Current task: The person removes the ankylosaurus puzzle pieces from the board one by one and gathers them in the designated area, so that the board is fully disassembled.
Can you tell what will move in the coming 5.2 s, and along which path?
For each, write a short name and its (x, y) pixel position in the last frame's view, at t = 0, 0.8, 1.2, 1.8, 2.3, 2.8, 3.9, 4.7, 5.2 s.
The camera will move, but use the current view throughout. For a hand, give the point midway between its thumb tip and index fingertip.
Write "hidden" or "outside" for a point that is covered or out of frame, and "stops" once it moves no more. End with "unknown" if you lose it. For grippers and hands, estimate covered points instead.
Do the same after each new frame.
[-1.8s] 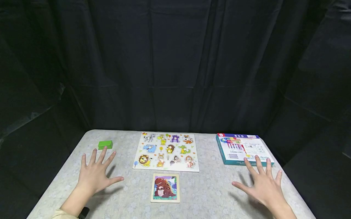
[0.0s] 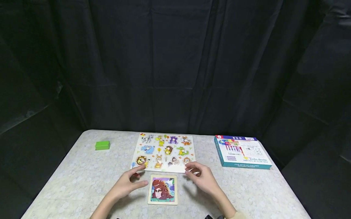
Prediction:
left hand: (155, 170) (162, 184) stops
right hand: (191, 166) (165, 177) stops

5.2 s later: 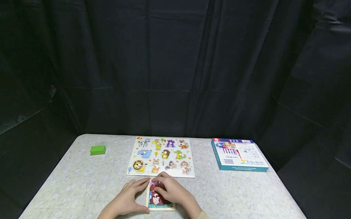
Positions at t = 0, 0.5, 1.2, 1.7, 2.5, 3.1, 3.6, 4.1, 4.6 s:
jigsaw piece with brown dinosaur head: (154, 186) (160, 176) (187, 179) (184, 186) stops
right hand: (160, 181) (167, 173) (193, 175) (190, 182) (190, 182) (189, 172) (172, 170) (165, 180) (164, 182)

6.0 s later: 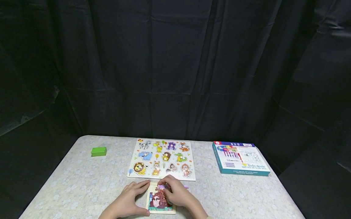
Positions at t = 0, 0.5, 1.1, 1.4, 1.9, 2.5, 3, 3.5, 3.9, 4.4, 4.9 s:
purple jigsaw piece with brown spikes: (161, 188) (162, 188) (161, 188) (163, 183) (180, 170) (202, 181) (200, 189) stops
right hand: (167, 183) (167, 185) (167, 183) (169, 178) (186, 167) (207, 177) (204, 184) (205, 184) (204, 185) (202, 178) (185, 173)

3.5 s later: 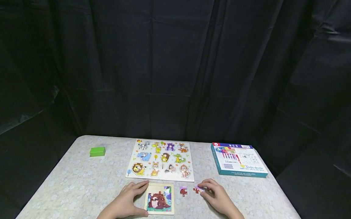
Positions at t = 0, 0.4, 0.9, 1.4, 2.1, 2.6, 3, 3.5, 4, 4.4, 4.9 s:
right hand: (203, 185) (203, 186) (201, 178) (183, 174) (171, 186) (172, 189) (172, 190) (171, 190) (172, 189) (173, 187) (174, 186)

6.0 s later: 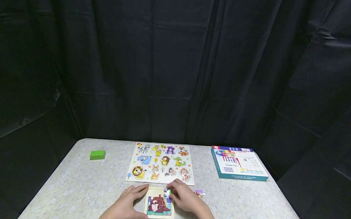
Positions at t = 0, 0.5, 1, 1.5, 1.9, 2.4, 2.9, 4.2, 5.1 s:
jigsaw piece with sky and green leaves: (168, 193) (179, 178) (212, 171) (220, 182) (218, 189) (214, 193) (214, 193) hidden (215, 193)
right hand: (174, 188) (184, 175) (215, 167) (224, 177) (222, 183) (218, 188) (218, 189) (204, 172) (162, 192)

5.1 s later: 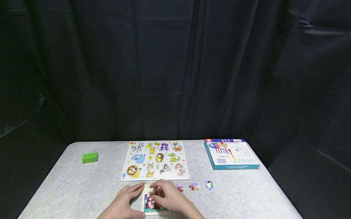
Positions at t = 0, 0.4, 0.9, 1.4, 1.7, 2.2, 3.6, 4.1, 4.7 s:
jigsaw piece with dinosaur chest: (149, 199) (148, 200) (149, 199) (149, 199) (149, 199) (149, 198) (149, 198) (150, 194) (178, 175)
right hand: (158, 188) (156, 195) (155, 196) (156, 195) (157, 195) (157, 194) (156, 194) (157, 189) (183, 173)

